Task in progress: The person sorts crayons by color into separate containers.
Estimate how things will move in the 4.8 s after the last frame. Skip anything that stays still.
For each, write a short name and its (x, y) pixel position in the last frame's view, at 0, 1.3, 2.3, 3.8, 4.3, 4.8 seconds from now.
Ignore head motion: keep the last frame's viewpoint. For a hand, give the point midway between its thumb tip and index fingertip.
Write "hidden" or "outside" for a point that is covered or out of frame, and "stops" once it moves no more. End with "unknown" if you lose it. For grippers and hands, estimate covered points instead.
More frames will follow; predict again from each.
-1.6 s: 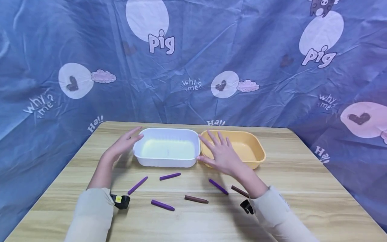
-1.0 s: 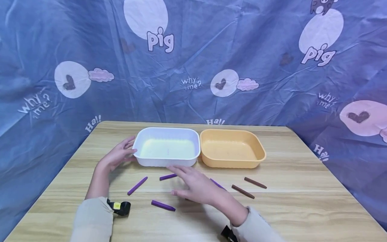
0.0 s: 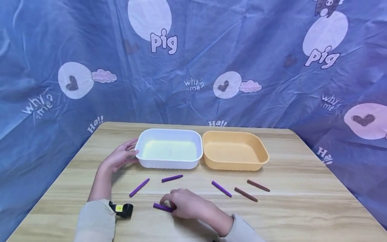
purple crayon: (164, 208) (174, 177) (175, 149) (170, 138) (171, 143) (170, 147)
right hand: (170, 213) (182, 180) (183, 150) (178, 137) (178, 143) (177, 147)

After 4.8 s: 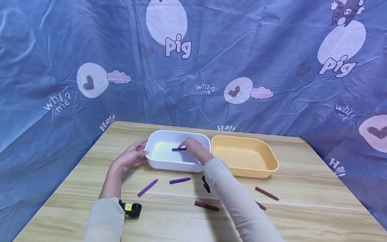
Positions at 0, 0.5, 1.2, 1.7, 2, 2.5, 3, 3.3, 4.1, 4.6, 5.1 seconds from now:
purple crayon: (148, 188) (148, 188) (148, 188) (148, 188) (148, 188) (148, 189) (150, 187) (150, 184) (162, 161) (174, 150) (181, 145)
right hand: (186, 150) (185, 147) (171, 160) (155, 182) (154, 184) (155, 186) (158, 186) (159, 184) (170, 160) (182, 150) (189, 145)

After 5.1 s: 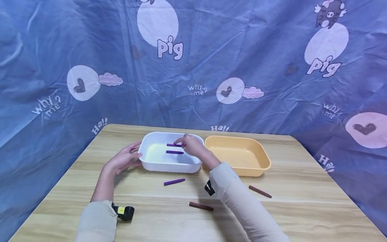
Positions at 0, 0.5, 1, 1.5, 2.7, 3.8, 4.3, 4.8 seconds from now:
right hand: (182, 145) (180, 143) (182, 148) (181, 147) (178, 169) (182, 183) stops

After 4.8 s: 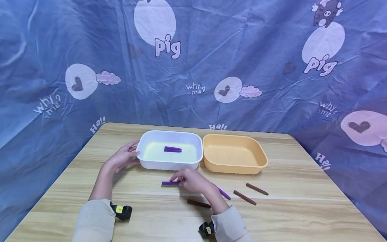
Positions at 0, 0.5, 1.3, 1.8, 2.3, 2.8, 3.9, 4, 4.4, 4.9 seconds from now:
purple crayon: (172, 183) (170, 178) (174, 153) (174, 146) stops
right hand: (180, 184) (179, 179) (184, 154) (183, 145) (180, 149) (179, 151) (184, 145) (186, 145) (202, 155) (221, 176)

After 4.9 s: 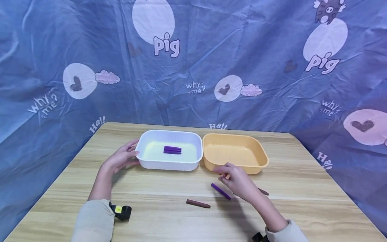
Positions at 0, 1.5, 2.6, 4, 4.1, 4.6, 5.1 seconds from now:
purple crayon: (221, 191) (221, 191) (213, 180) (197, 153) (195, 151) (184, 146) (175, 147)
right hand: (220, 176) (228, 194) (220, 184) (204, 156) (202, 154) (191, 147) (182, 148)

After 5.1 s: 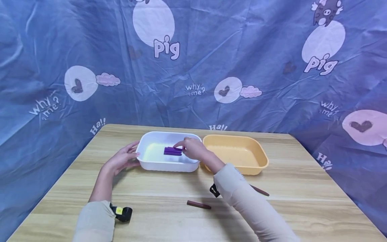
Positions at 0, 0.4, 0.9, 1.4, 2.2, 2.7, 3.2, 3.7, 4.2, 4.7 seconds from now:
purple crayon: (176, 149) (173, 151) (173, 155) stops
left hand: (140, 149) (141, 149) (140, 149) (140, 149) (141, 149) (140, 148) (162, 143) (194, 176) (200, 202) (197, 208)
right hand: (183, 149) (179, 152) (177, 155) (176, 154) (181, 148) (211, 146) (249, 145) (269, 153) (269, 158) (270, 158)

